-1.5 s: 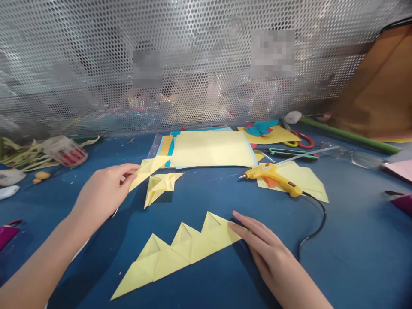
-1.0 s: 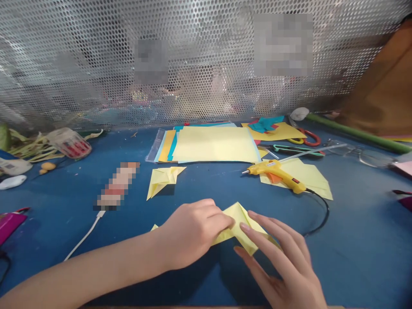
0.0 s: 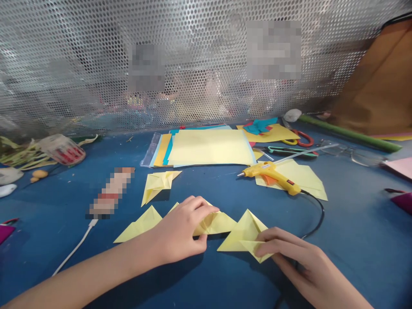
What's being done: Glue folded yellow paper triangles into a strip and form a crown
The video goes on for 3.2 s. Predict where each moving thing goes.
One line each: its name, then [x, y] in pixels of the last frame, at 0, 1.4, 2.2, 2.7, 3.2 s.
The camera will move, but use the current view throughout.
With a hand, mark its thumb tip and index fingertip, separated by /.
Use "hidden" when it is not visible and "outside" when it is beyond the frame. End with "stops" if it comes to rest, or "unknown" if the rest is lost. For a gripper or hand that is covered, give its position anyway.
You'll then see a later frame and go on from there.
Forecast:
folded yellow paper triangle: [248, 236] [235, 228] [236, 226] [237, 228] [240, 230]
left hand: [201, 233]/[219, 213] [201, 238]/[220, 231] [215, 247]/[223, 231] [206, 235]/[213, 243] [215, 247]/[225, 242]
right hand: [265, 245]/[256, 261] [238, 229]/[239, 237] [237, 233]/[226, 221] [247, 238]/[245, 248] unknown

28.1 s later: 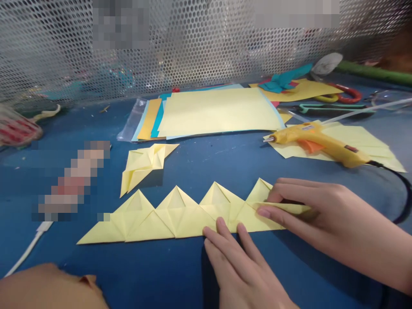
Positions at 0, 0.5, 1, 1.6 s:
folded yellow paper triangle: [260, 208] [270, 213] [265, 214] [263, 213]
right hand: [258, 203]/[276, 220] [278, 208]/[269, 210] [261, 207]/[277, 220] [258, 203]/[271, 216]

